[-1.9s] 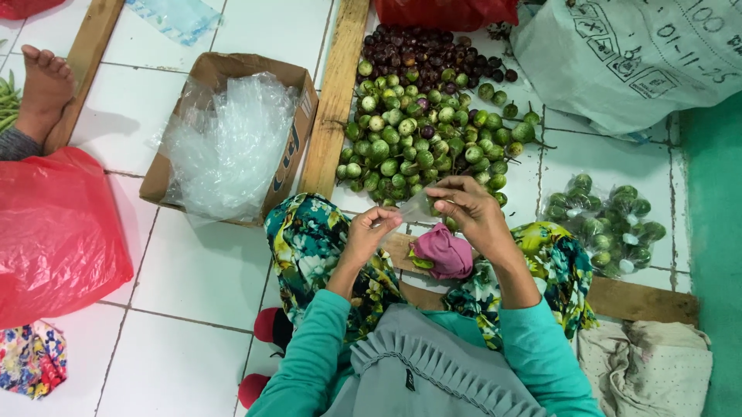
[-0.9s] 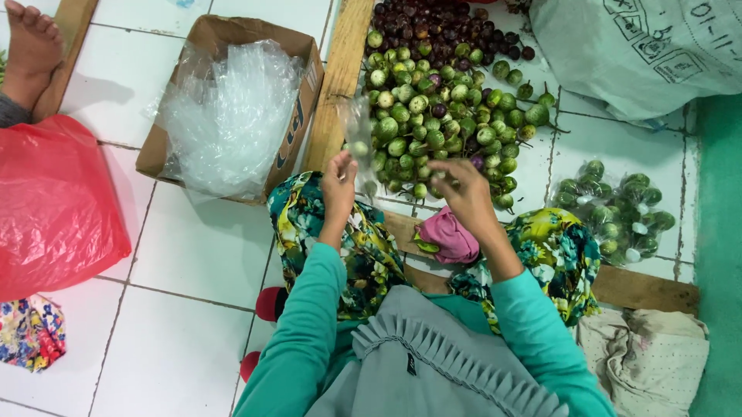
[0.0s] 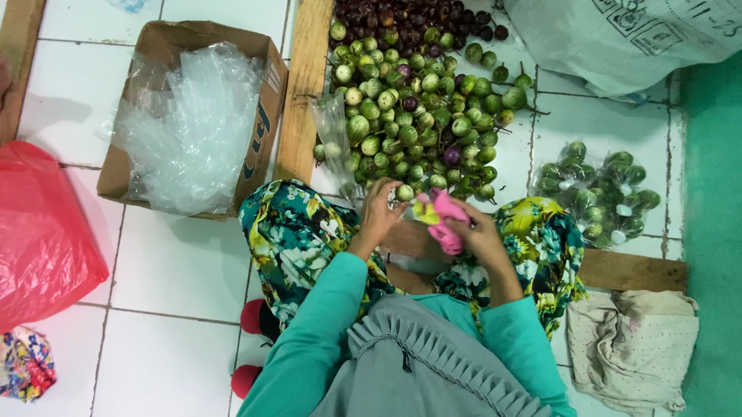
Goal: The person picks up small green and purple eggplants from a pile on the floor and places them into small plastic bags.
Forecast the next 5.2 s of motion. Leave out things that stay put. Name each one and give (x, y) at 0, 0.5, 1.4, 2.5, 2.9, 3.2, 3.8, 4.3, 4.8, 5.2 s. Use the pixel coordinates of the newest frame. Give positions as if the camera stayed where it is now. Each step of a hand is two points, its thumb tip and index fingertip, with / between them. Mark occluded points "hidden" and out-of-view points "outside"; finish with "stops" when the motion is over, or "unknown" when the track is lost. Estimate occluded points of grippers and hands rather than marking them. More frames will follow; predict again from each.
pink and yellow cloth: (441, 219) (415, 223) (434, 204) (439, 201) (437, 199) (416, 206) (423, 203) (446, 199) (435, 196) (416, 210)
small pale green eggplant: (405, 192) (405, 203) (407, 224) (405, 224) (415, 222) (403, 228) (408, 224) (411, 221) (409, 216) (406, 222)
left hand: (408, 204)/(398, 182) (418, 233)/(413, 214) (418, 232)/(410, 214) (420, 230)/(410, 200) (423, 235)/(395, 185) (418, 230)/(390, 184) (401, 219)/(409, 220) (399, 215)/(414, 222) (397, 212)/(412, 218) (398, 224)/(409, 223)
right hand: (448, 223)/(450, 199) (414, 219)/(417, 208) (428, 219)/(438, 196) (431, 215)/(439, 204) (435, 204)/(441, 186) (412, 220)/(420, 197) (421, 215)/(434, 192) (436, 211)/(444, 194) (435, 216)/(441, 189) (429, 225)/(419, 196)

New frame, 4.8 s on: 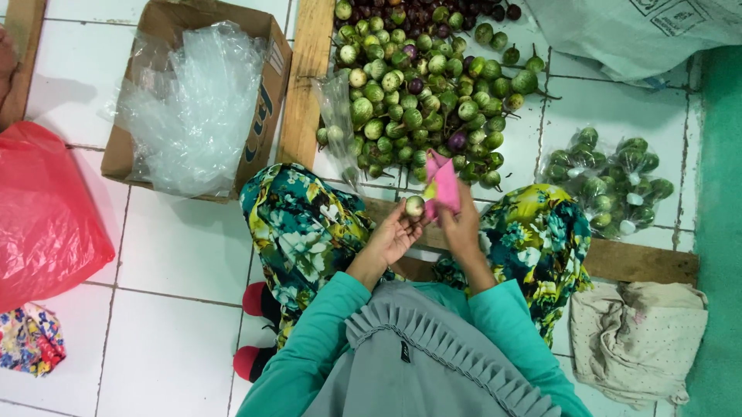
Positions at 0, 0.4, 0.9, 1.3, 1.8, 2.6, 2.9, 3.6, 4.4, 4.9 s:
small clear plastic bag: (336, 125) (336, 125) (336, 125) (336, 125) (340, 160) (338, 203) (339, 207) (328, 187) (369, 139) (378, 141)
pink and yellow cloth: (439, 185) (419, 199) (423, 246) (423, 246) (423, 246) (423, 246) (423, 246) (423, 246) (421, 225) (416, 225)
small green eggplant: (350, 174) (350, 174) (350, 174) (350, 174) (353, 195) hidden hidden hidden hidden hidden
small pale green eggplant: (414, 206) (410, 212) (406, 220) (397, 214) (394, 175) (358, 164) (360, 187) hidden hidden hidden
left hand: (402, 201)/(418, 208) (402, 213)/(414, 213) (419, 226)/(395, 197) (410, 227)/(386, 173) (339, 118)/(338, 106) (353, 181)/(352, 176) (346, 183)/(344, 178) (325, 167)/(324, 163) (392, 190)/(395, 175) (389, 185)/(388, 170)
right hand: (440, 206)/(446, 179) (433, 215)/(424, 186) (420, 216)/(420, 203) (408, 208)/(403, 205) (412, 170)/(408, 166) (368, 150)/(368, 143) (357, 168)/(355, 158) (355, 161)/(346, 146) (417, 245)/(410, 219) (421, 242)/(413, 210)

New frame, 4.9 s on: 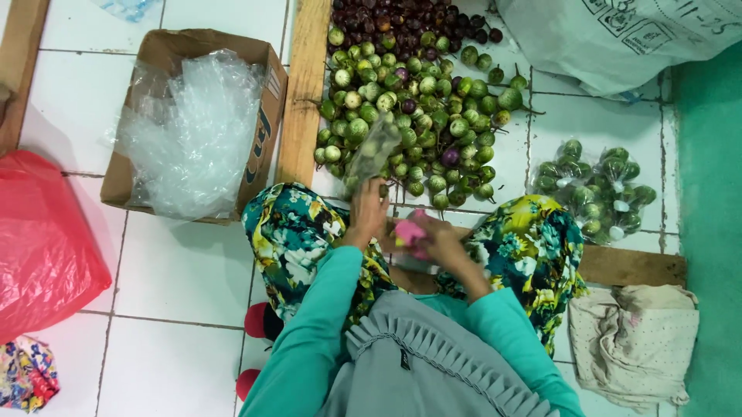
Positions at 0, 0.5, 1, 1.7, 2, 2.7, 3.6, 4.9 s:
pink and yellow cloth: (410, 233) (415, 225) (413, 219) (399, 222) (448, 201) (459, 197) (413, 207) (440, 206)
small green eggplant with stem: (383, 191) hidden hidden hidden (403, 212) (403, 222) (402, 231) (393, 230)
left hand: (382, 196)/(380, 181) (409, 234)/(414, 235) (388, 216)/(399, 218) (395, 217)/(402, 213) (398, 214)/(399, 207) (412, 232)/(393, 193) (415, 233)/(383, 189) (399, 239)/(375, 199)
right hand: (416, 250)/(407, 219) (409, 224)/(410, 220) (413, 238)/(421, 207) (413, 241)/(404, 213) (450, 210)/(451, 195) (462, 204)/(449, 202) (417, 215)/(419, 203) (437, 213)/(445, 196)

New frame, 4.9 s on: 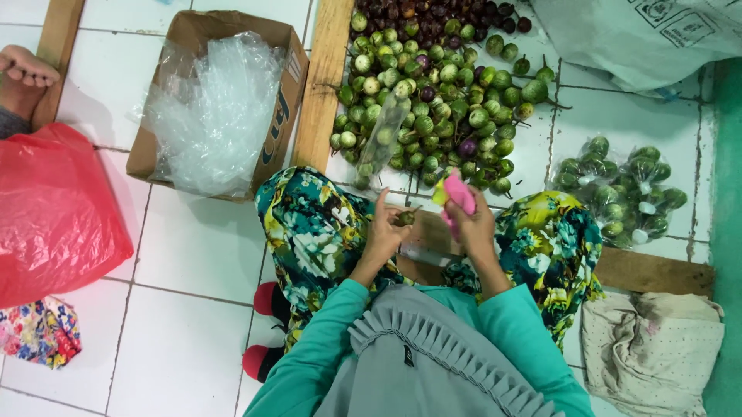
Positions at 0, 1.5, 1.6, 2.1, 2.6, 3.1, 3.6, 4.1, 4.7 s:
small clear plastic bag: (380, 141) (381, 144) (376, 147) (357, 160) (399, 164) (404, 171) (387, 174) (370, 182) (386, 189)
pink and yellow cloth: (454, 197) (432, 231) stops
small green eggplant with stem: (405, 218) hidden hidden hidden (351, 196) hidden hidden hidden hidden
left hand: (411, 227)/(388, 186) (380, 114)/(376, 112) (377, 120)/(373, 119) (357, 154)/(351, 129) (381, 218)/(374, 160) (391, 206)/(382, 175) (387, 202)/(381, 189) (380, 194)/(375, 169) (386, 206)/(398, 204)
right hand: (450, 203)/(460, 186) (392, 110)/(392, 102) (388, 121)/(387, 115) (368, 152)/(364, 143) (432, 143)/(421, 137) (432, 133)/(423, 124) (385, 140)/(373, 138) (370, 149)/(360, 142) (401, 135)/(393, 133)

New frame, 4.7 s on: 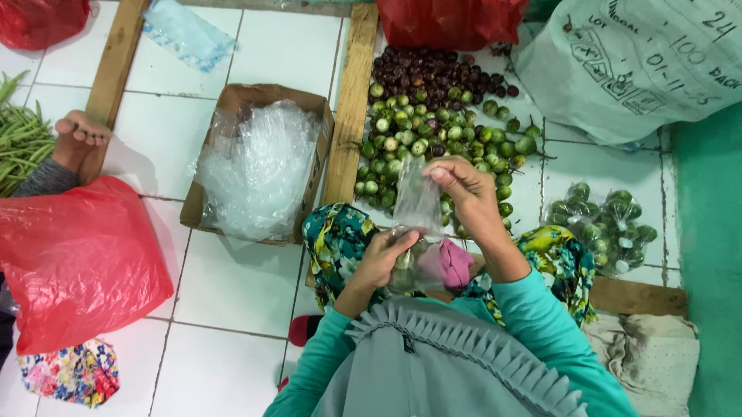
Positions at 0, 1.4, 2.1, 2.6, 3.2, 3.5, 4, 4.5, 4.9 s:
small clear plastic bag: (415, 220) (430, 240) (426, 246) (419, 254) (419, 247) (426, 256) (424, 232) stops
left hand: (414, 235)/(423, 233) (431, 263)/(437, 261) (433, 269)/(440, 264) (428, 262)/(424, 267) (420, 253)/(416, 266) (428, 257)/(427, 270) (432, 229)/(433, 204) (424, 226)/(418, 223) (424, 234)/(419, 230)
right hand: (437, 173)/(429, 171) (461, 209)/(459, 198) (449, 228)/(450, 207) (472, 240)/(473, 217) (499, 207)/(490, 192) (444, 265)/(429, 243) (430, 221)/(429, 219) (430, 235)/(430, 225) (428, 235)/(428, 225)

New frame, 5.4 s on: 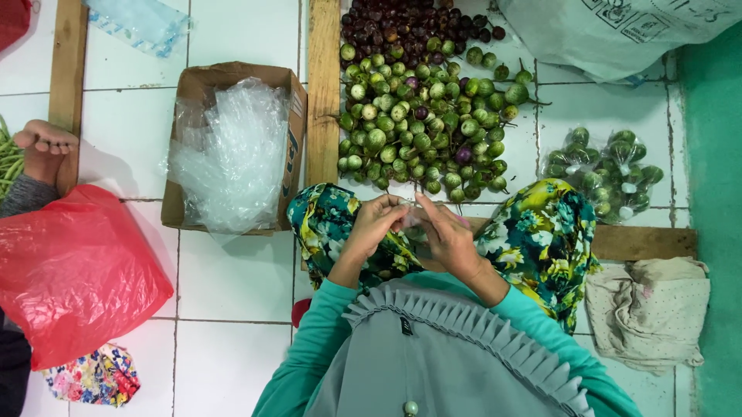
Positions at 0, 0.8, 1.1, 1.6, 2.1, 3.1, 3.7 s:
small clear plastic bag: (413, 218) (498, 207) (542, 199) (581, 185) (580, 181) hidden hidden
empty clear plastic bag: hidden hidden hidden hidden hidden (264, 203) (296, 195)
left hand: (404, 207)/(404, 209) (492, 205)/(491, 196) (539, 189)/(537, 183) (547, 197)/(571, 178) (489, 189)/(493, 174) (260, 206)/(246, 197) (267, 200)/(265, 185)
right hand: (422, 224)/(420, 196) (496, 203)/(504, 198) (540, 193)/(541, 189) (595, 188)/(589, 178) (519, 169)/(514, 162) (272, 210)/(252, 199) (308, 181)/(305, 162)

